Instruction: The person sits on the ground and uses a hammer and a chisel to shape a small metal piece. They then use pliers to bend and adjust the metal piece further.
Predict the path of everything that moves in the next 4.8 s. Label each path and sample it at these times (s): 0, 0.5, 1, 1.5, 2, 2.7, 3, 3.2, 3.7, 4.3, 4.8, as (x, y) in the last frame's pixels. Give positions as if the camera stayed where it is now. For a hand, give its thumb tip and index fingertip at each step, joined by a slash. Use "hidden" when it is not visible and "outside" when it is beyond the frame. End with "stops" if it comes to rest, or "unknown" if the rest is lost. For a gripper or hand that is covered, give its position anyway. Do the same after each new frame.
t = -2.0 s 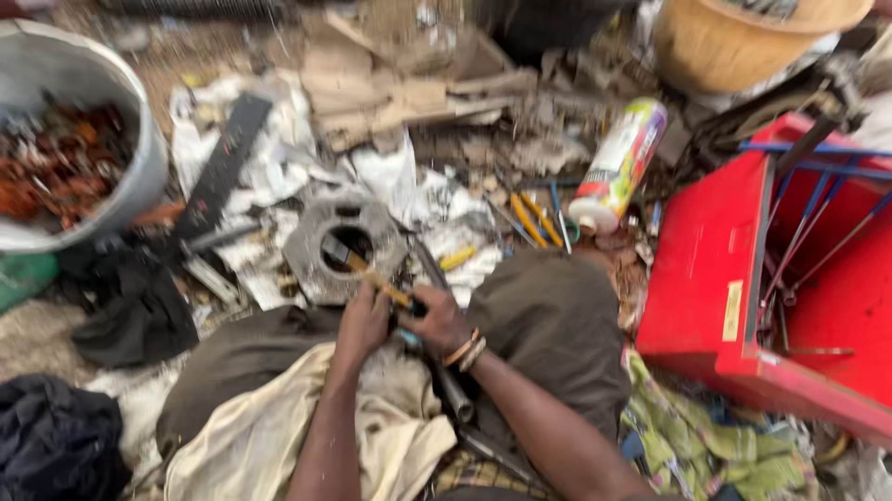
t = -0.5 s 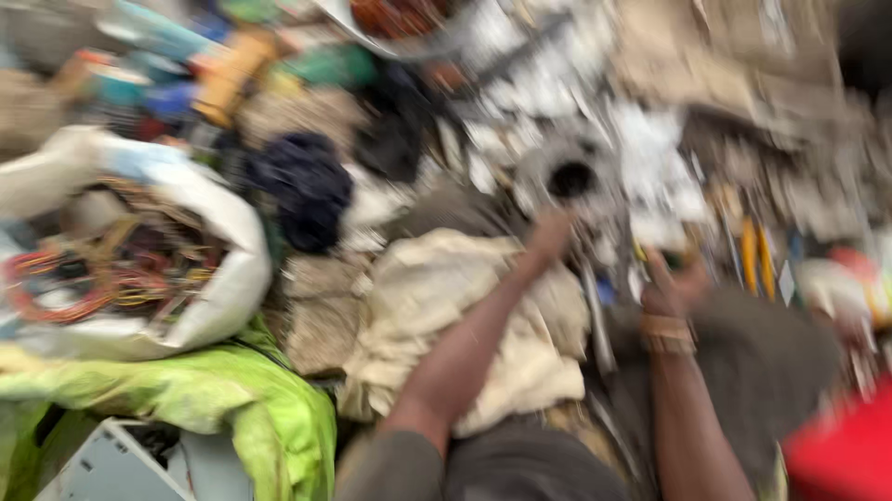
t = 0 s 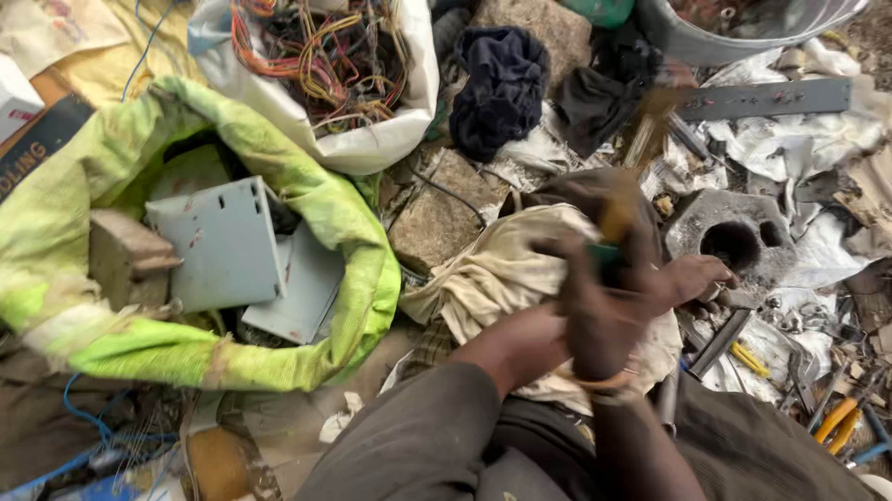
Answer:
screwdriver with yellow shaft and green handle: (620, 202) (734, 349) (740, 339) (740, 339) (740, 339) (740, 339) (740, 339) (733, 346) (800, 345) (776, 262) (761, 303)
small metal and white plastic component: hidden (710, 265) (713, 280) (700, 265) (680, 236) (680, 226) (681, 230) (687, 237) (691, 249) (721, 266) (696, 264)
left hand: (696, 257)/(693, 255) (726, 255)/(719, 268) (737, 260)/(736, 268) (722, 247)/(719, 251) (685, 221)/(695, 217) (671, 201)/(704, 205) (673, 205)/(708, 220) (684, 205)/(711, 230) (693, 221)/(718, 240) (714, 241)/(741, 238) (711, 233)/(713, 254)
right hand: (574, 251)/(604, 216) (751, 337)/(773, 339) (807, 327)/(739, 291) (871, 357)/(776, 298) (741, 319)/(716, 308) (814, 246)/(813, 244) (771, 354)/(784, 368) (698, 341)/(724, 366) (788, 367)/(776, 360) (705, 273)/(742, 286) (733, 351)/(770, 338)

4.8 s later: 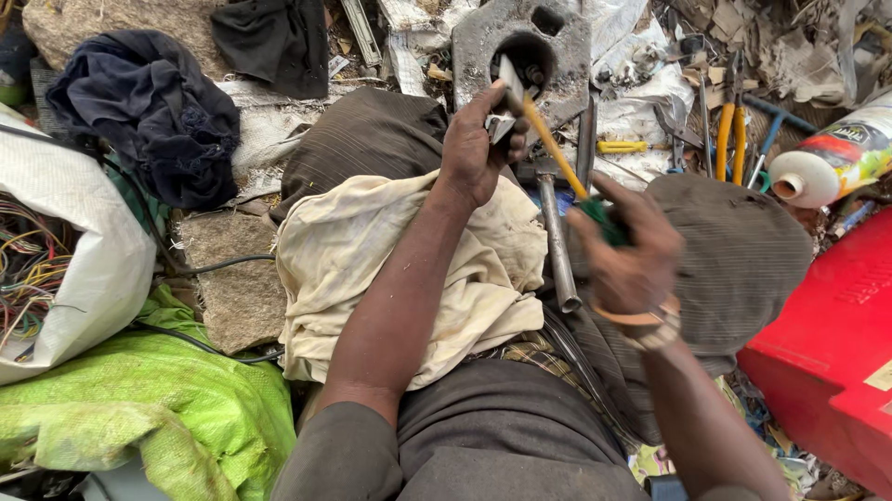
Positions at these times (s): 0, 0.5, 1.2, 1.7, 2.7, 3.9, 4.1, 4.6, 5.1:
screwdriver with yellow shaft and green handle: (560, 160) (575, 192) (590, 187) (595, 185) (595, 189) (582, 176) (587, 176) (550, 92) (551, 151)
small metal and white plastic component: (500, 128) (500, 128) (504, 132) (505, 130) (507, 132) (485, 133) (496, 133) (504, 148) (494, 142)
left hand: (492, 84)/(509, 106) (495, 83)/(504, 108) (497, 84)/(512, 112) (496, 84)/(513, 112) (495, 88)/(510, 120) (466, 94)/(490, 116) (484, 95)/(496, 102) (499, 111)/(499, 66) (471, 89)/(492, 121)
right hand: (570, 216)/(594, 179) (603, 240)/(616, 215) (625, 233)/(631, 205) (634, 233)/(642, 206) (623, 237)/(622, 208) (608, 205)/(609, 179) (614, 205)/(611, 180) (513, 142)/(549, 131) (555, 206)/(579, 179)

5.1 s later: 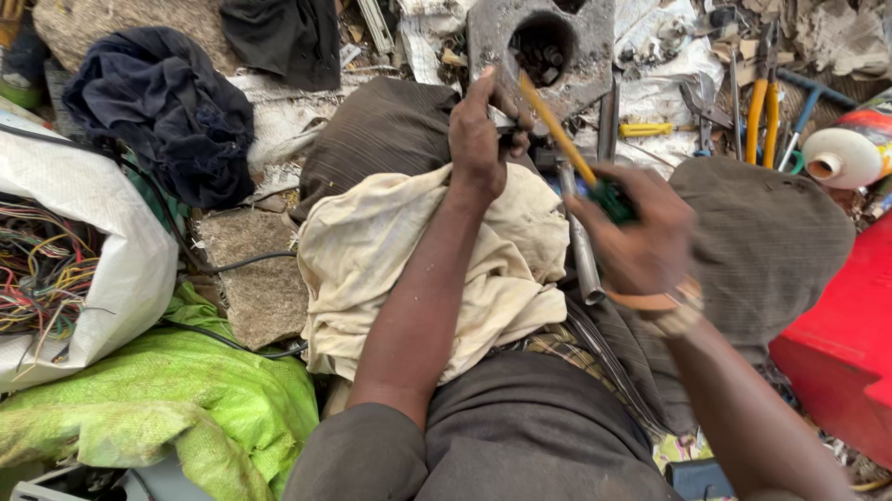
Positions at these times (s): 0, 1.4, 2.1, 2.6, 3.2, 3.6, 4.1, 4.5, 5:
screwdriver with yellow shaft and green handle: (564, 142) (710, 132) stops
hammer with steel pipe handle: (576, 223) (580, 226) (614, 194) (619, 154) (615, 145) (619, 147) (615, 151) (623, 153) (592, 228)
small metal and white plastic component: (506, 134) (578, 57) (578, 74) (573, 80) (574, 77) (575, 78) (575, 78) (575, 86) (567, 75)
left hand: (482, 79)/(503, 112) (591, 61)/(580, 45) (571, 70)/(576, 55) (572, 75)/(575, 60) (568, 87)/(565, 72) (560, 82)/(567, 66) (552, 82)/(566, 68) (568, 95)/(565, 64) (577, 99)/(581, 65)
right hand: (570, 199)/(595, 171) (548, 202)/(573, 189) (587, 184)/(611, 149) (598, 142)/(635, 105) (597, 135)/(634, 91) (603, 134)/(640, 89) (600, 132)/(637, 85) (605, 139)/(650, 93) (577, 191)/(581, 175)

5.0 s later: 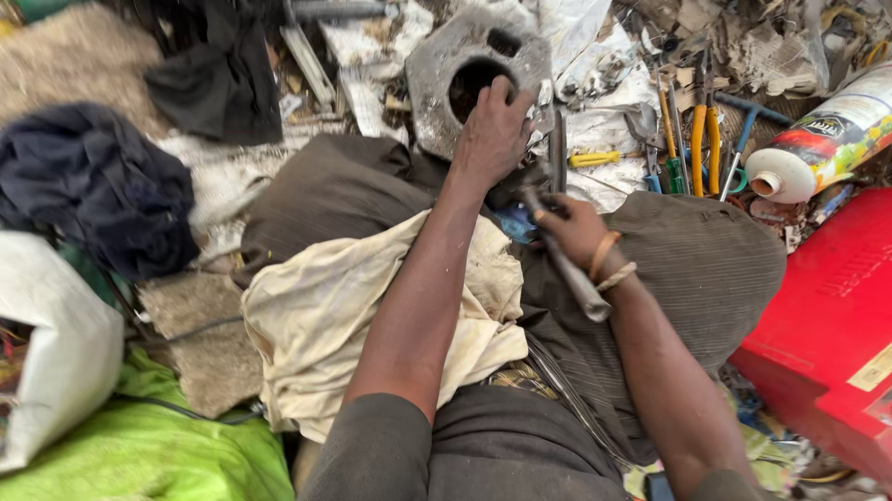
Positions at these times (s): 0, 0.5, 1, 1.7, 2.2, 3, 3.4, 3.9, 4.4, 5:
small metal and white plastic component: (518, 103) (509, 92) (531, 122) hidden hidden hidden (695, 364) (637, 333) (601, 307) (592, 295)
small white fragment: hidden (547, 95) (569, 154) (549, 264) (648, 444) hidden hidden hidden hidden hidden
left hand: (530, 128)/(530, 95) (518, 94)/(503, 80) (557, 128)/(553, 93) (433, 181)/(430, 162) (481, 209)/(483, 187) (590, 291)/(603, 269) (645, 355)/(673, 342) (615, 341)/(637, 325) (573, 324)/(594, 298) (572, 301)/(582, 279)
right hand: (538, 217)/(542, 198) (564, 107)/(562, 95) (583, 135)/(566, 134) (557, 229)/(538, 236) (637, 451)/(631, 425) outside (721, 413)/(743, 382) (627, 342)/(656, 318) (603, 307)/(612, 295) (591, 294)/(602, 285)

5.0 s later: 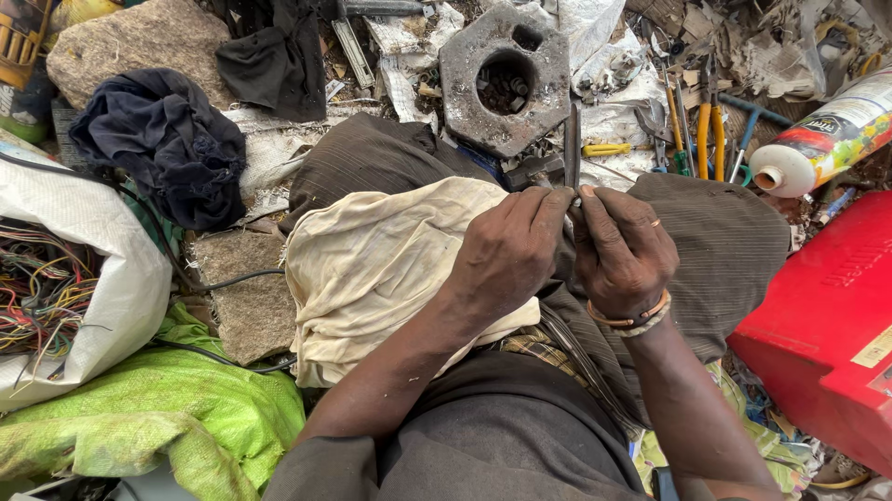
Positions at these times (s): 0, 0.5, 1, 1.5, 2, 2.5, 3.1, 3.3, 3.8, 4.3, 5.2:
hammer with steel pipe handle: (546, 186) (546, 186) (571, 207) (550, 162) (538, 158) (554, 165) (561, 184) (562, 229) stops
small metal and white plastic component: (576, 202) (523, 104) hidden hidden hidden hidden hidden hidden (544, 153) (548, 154) (553, 150)
left hand: (555, 212)/(564, 184) (504, 118)/(518, 104) (512, 121)/(513, 124) (504, 116)/(507, 121) (522, 130)/(511, 116) (507, 117)/(508, 114) (514, 115)/(508, 113) (516, 116)/(513, 115) (541, 138)/(539, 133) (553, 159)/(551, 147) (549, 143)/(540, 149)
right hand: (576, 207)/(584, 187) (574, 163)/(589, 153) (549, 196)/(546, 204) (551, 184)/(578, 153) (540, 172)/(571, 139) (545, 171)/(576, 143) (553, 185)/(575, 159) (554, 213)/(563, 199) (565, 164)/(564, 153) (564, 164)/(566, 150) (559, 160)/(561, 148)

